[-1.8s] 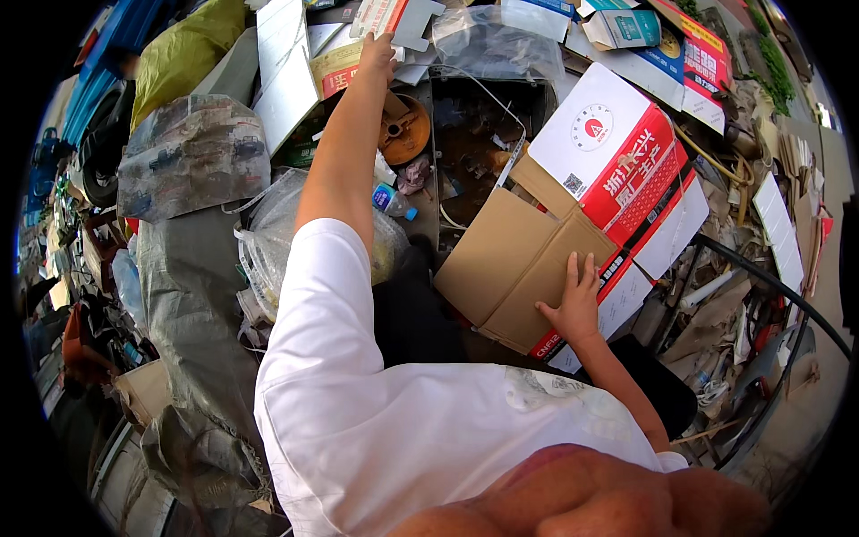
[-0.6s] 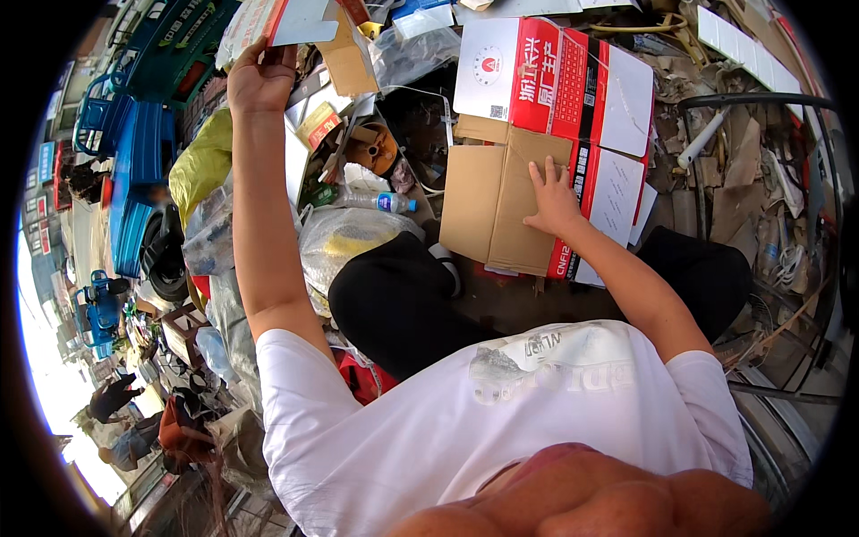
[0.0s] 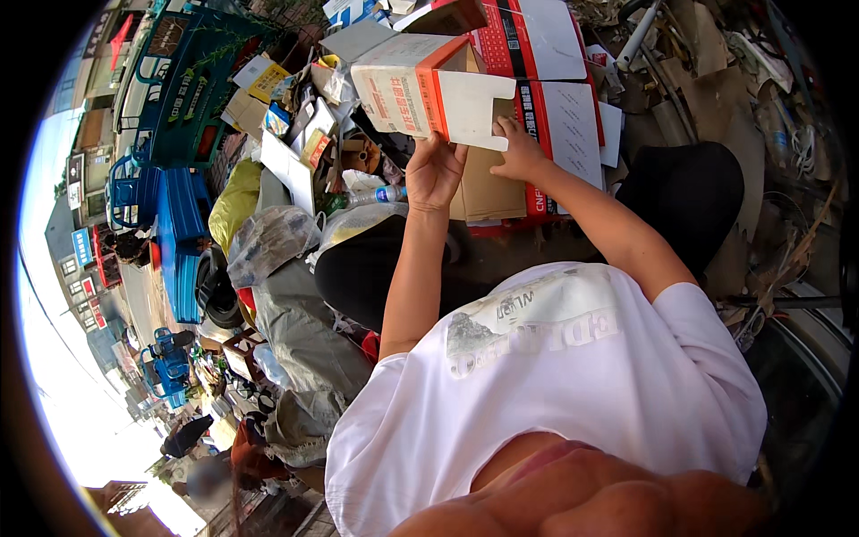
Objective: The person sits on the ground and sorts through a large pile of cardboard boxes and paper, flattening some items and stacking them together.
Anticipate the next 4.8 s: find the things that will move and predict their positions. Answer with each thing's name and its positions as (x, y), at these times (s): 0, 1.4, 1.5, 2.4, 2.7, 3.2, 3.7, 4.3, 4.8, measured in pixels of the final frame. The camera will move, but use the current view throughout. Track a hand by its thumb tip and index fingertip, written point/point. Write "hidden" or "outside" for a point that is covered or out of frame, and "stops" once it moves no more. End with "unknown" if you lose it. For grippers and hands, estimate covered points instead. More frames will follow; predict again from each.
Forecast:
white carton with orange stripe: (423, 83) (484, 109) (492, 121) (528, 73) (510, 69) (524, 103) (522, 109) (530, 85) (531, 171)
dark sheet with red and green print: hidden hidden hidden (739, 173) (739, 173) (739, 173) (736, 153) (758, 154) (778, 73)
left hand: (430, 133)/(428, 106) (481, 218)/(477, 209) (499, 208)/(501, 200) (520, 161)/(524, 122) (524, 158)/(523, 123) (523, 157)/(520, 120) (513, 145)/(537, 95) (510, 126)/(476, 76) (503, 125)/(472, 84)
right hand: (496, 167)/(499, 122) (490, 18)/(482, 7) (511, 24)/(510, 13) (442, 81)/(446, 68) (497, 102)/(503, 84) (553, 89)/(550, 88) (723, 165)/(729, 171) (747, 173)/(748, 175) unknown

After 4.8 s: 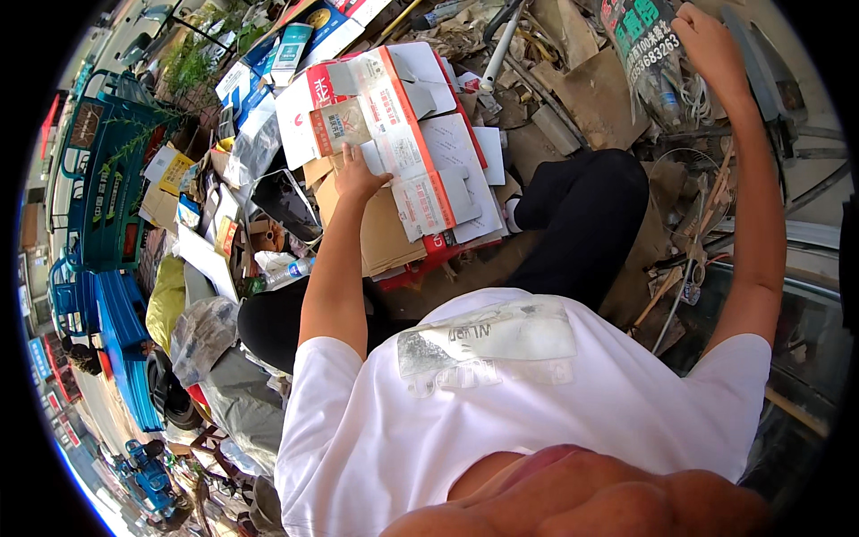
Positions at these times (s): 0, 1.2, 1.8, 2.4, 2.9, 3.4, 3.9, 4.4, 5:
dark sheet with red and green print: (642, 38) (379, 146) (380, 142) (410, 198) stops
square brown cardboard sheet: (600, 101) (600, 101) (600, 101) (600, 101) (600, 101) (600, 108) (618, 84) (412, 90) (371, 132)
left hand: (387, 178)/(353, 145) (393, 188)/(380, 150) (389, 187)/(377, 149) (374, 189)/(363, 148) (373, 188)/(362, 148) (373, 191)/(364, 151) (381, 187)/(369, 152) (347, 188)/(340, 177) (382, 175)/(367, 138)
right hand: (686, 30)/(687, 18) (446, 175)/(439, 158) (479, 144)/(472, 121) (617, 252)/(636, 241) (597, 183)/(601, 182) (619, 150)/(613, 155) (666, 92)/(658, 92) (490, 99)/(484, 97) (440, 149)/(441, 137)

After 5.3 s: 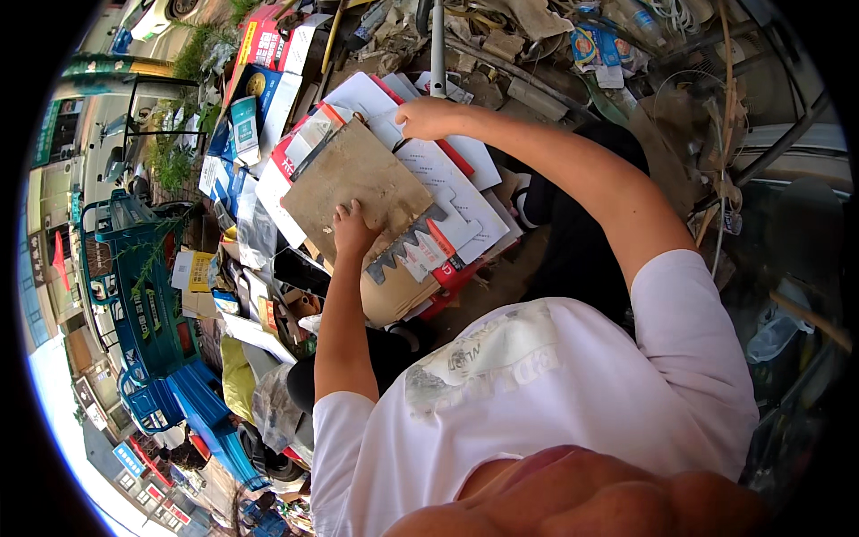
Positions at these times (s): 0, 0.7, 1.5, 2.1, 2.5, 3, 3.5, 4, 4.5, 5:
worn cardboard strip: (540, 16) outside (372, 99) (344, 220) (352, 212) (381, 236) stops
blue and yellow carton: (597, 50) (597, 50) (597, 50) (597, 50) (597, 50) (589, 52) (590, 50) (529, 16) (340, 195) (352, 180)
left hand: (382, 227)/(355, 198) (384, 232)/(358, 201) (379, 224)/(353, 196) (377, 211)/(351, 180) (385, 228)/(361, 191) (376, 236)/(356, 196) (375, 233)/(356, 193) (385, 219)/(363, 182) (308, 219)/(292, 210) (375, 216)/(343, 175)
right hand: (411, 127)/(408, 123) (549, 4)/outside (386, 50)/(384, 54) (485, 20)/(478, 18) (630, 88)/(640, 86) (617, 63)/(625, 72) (601, 61)/(607, 69) (563, 24)/(556, 33) (387, 153)/(391, 145) (626, 37)/(619, 38)

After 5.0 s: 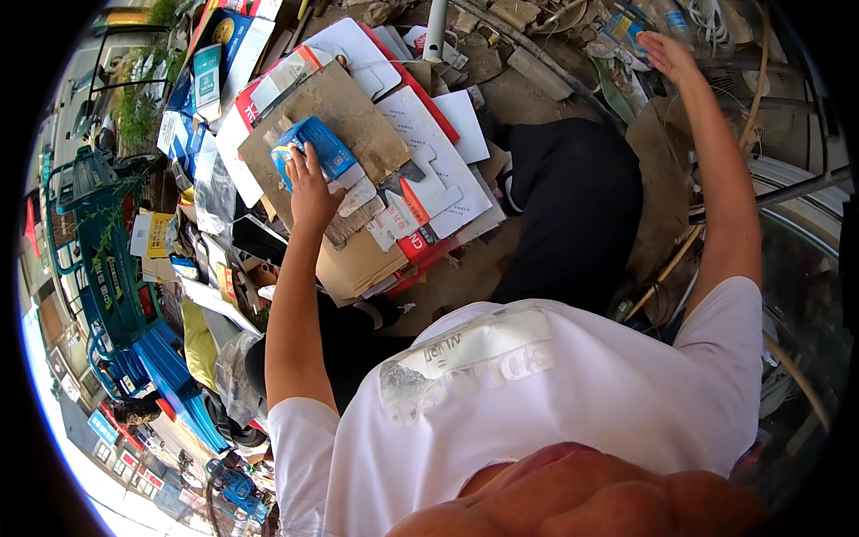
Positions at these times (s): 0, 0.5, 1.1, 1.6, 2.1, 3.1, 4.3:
blue and yellow carton: (313, 153) (305, 160) (301, 160) (305, 148) (301, 147) (291, 120) (291, 120)
blue and yellow carton: (624, 34) (633, 50) (623, 50) outside (364, 216) (333, 191) (313, 158)
left hand: (337, 194)/(303, 148) (327, 207)/(296, 156) (323, 206)/(293, 155) (332, 188)/(296, 150) (292, 200)/(289, 186) (327, 213)/(308, 184) (347, 187)/(337, 157)
right hand: (644, 30)/(636, 28) (642, 66)/(643, 72) (638, 63)/(638, 66) (601, 6)/(596, 5) (392, 202)/(391, 185) (349, 191)/(333, 167) (337, 196)/(332, 182)

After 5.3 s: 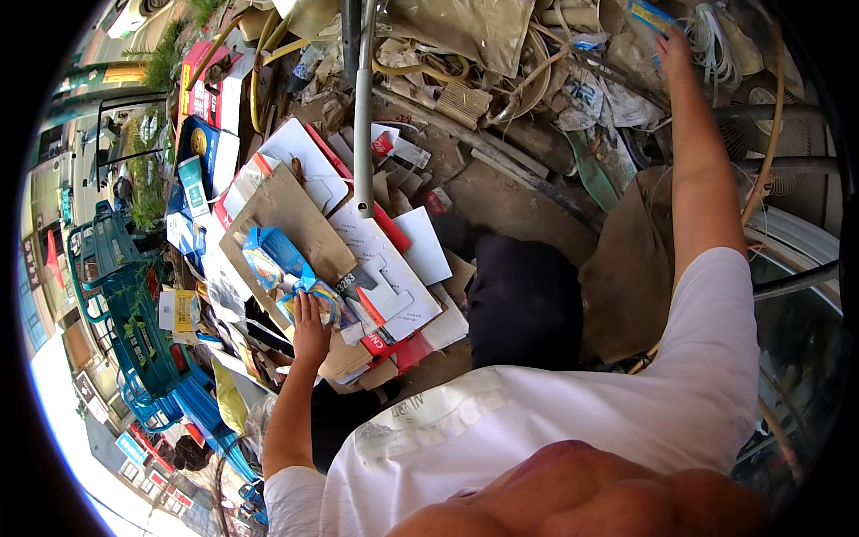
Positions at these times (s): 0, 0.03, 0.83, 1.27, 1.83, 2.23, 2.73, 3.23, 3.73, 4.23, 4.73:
blue and yellow carton: (319, 305) (320, 305) (319, 293) (325, 292) (322, 295) (290, 321) hidden hidden hidden hidden hidden
blue and yellow carton: (651, 17) (648, 16) (688, 46) (606, 87) (286, 283) (306, 318) (318, 326) (320, 310) (323, 307) stops
small corrugated cardboard scrap: hidden hidden hidden hidden hidden hidden (454, 115) (454, 115) (454, 115) (464, 97) (420, 23)
left hand: (327, 324)/(310, 295) (327, 325)/(309, 296) (328, 321)/(314, 290) (334, 312)/(318, 283) (338, 314)/(328, 294) (292, 336)/(280, 324) (335, 327)/(315, 300) (340, 324)/(321, 291) (338, 332)/(320, 297) (338, 332)/(320, 298) (334, 315)/(322, 287)
right hand: (662, 28)/(665, 25) (661, 27)/(663, 25) (690, 50)/(707, 57) (624, 84)/(636, 77) (289, 249)/(285, 231) (326, 292)/(326, 244) (336, 290)/(308, 274) (346, 294)/(327, 276) (499, 87)/(501, 81) (500, 70)/(503, 68) outside

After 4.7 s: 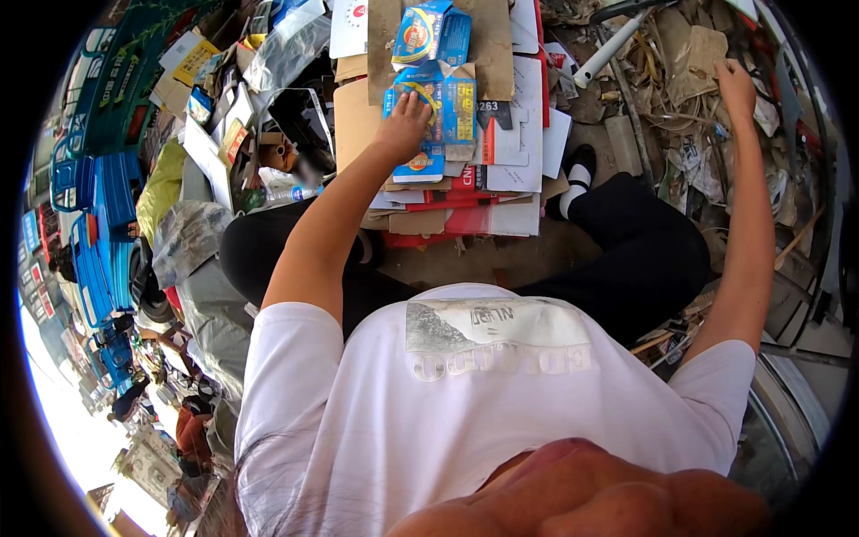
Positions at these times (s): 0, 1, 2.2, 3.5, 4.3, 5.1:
small corrugated cardboard scrap: (706, 51) (420, 64) (444, 66) (444, 66) (444, 66) hidden
green and white charger package: (670, 193) (670, 193) (670, 193) (676, 190) (753, 214) (469, 39)
left hand: (414, 139)/(428, 106) (422, 137)/(432, 105) (408, 147)/(422, 98) (398, 149)/(415, 102) (408, 145)/(424, 98) (420, 136)/(424, 97)
right hand: (715, 58)/(722, 57) (422, 75)/(430, 45) (506, 85)/(510, 83) (663, 208)/(660, 210) (752, 214)/(751, 220) (516, 32)/(512, 39)

